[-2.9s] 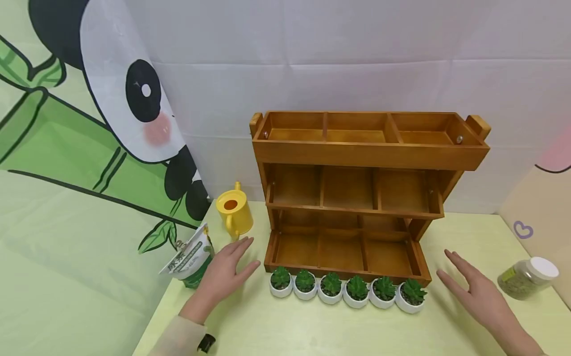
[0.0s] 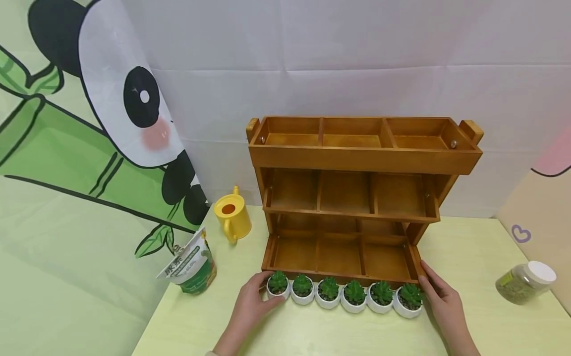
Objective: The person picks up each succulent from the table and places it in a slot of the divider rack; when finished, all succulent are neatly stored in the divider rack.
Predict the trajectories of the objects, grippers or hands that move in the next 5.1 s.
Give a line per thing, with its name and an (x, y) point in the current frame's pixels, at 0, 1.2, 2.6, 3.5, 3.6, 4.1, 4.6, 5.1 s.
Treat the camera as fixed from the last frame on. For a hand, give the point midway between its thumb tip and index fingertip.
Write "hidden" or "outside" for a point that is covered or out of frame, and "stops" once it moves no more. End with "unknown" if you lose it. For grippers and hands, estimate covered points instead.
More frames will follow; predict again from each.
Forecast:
small succulent in white pot: (278, 286) (276, 285) (279, 255) (290, 251) (291, 251) (297, 253) stops
left hand: (272, 284) (269, 283) (272, 254) (283, 250) (284, 250) (289, 251) stops

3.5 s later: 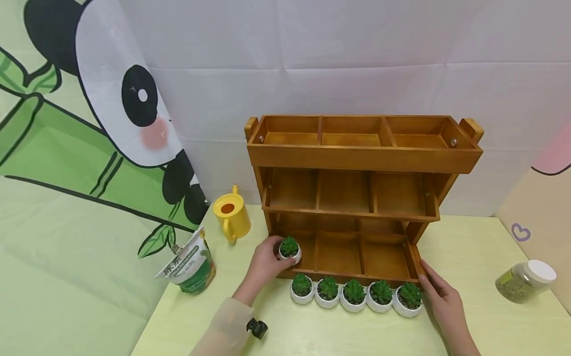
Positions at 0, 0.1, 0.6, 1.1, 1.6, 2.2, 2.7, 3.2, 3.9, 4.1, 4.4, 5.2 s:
left hand: (282, 249) (284, 249) (289, 250) (291, 250) (291, 251) (290, 251) (287, 252) (281, 261) (278, 273) (282, 278) (285, 279) (294, 285)

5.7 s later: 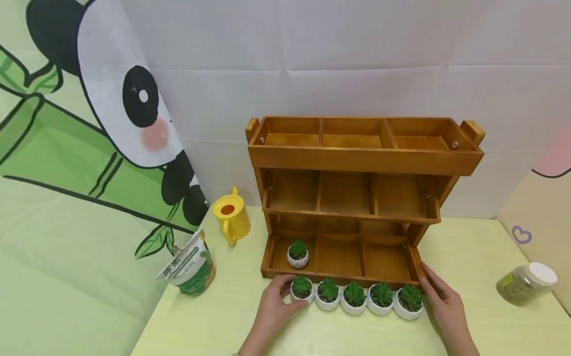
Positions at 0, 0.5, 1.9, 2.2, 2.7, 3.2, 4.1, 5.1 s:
small succulent in white pot: (302, 290) (301, 290) (299, 289) (298, 286) (300, 278) (309, 267) (333, 256) (343, 257)
left hand: (295, 289) (295, 288) (293, 288) (292, 285) (292, 277) (302, 265) (326, 254) (335, 256)

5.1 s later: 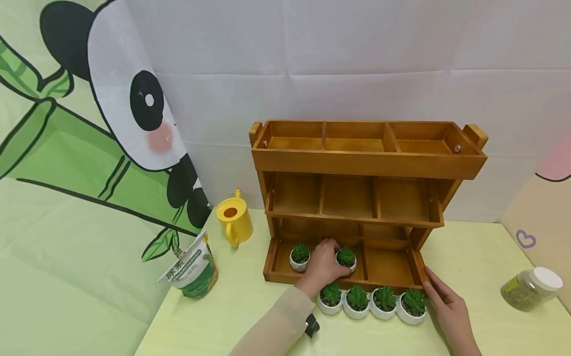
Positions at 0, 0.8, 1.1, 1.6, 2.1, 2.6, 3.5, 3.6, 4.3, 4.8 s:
left hand: (337, 260) (339, 260) (339, 260) (338, 257) (333, 262) (328, 273) (320, 292) (321, 293) (326, 296) (326, 296)

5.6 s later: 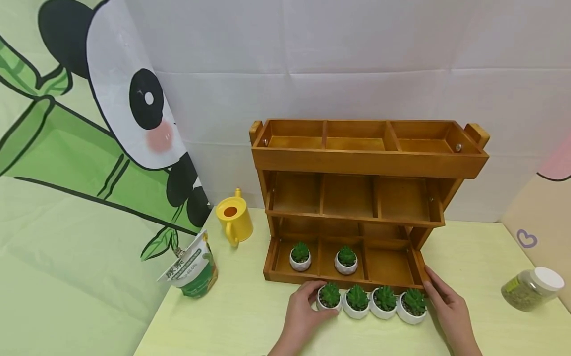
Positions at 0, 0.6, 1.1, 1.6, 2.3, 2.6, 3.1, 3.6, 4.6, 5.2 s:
small succulent in white pot: (329, 298) (332, 291) (336, 277) (351, 265) (370, 260) (377, 259) (387, 260) (393, 262) (397, 267) (397, 266)
left hand: (325, 296) (328, 289) (331, 275) (347, 263) (366, 259) (372, 259) (381, 259) (387, 261) stops

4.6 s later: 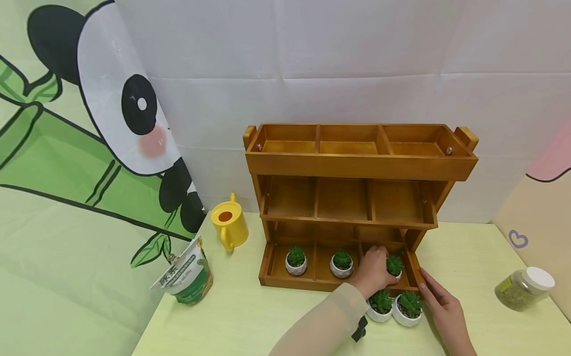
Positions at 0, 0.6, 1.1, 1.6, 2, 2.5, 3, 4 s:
left hand: (385, 268) (384, 266) (385, 267) (381, 270) (372, 274) (358, 279) (348, 283) (347, 300)

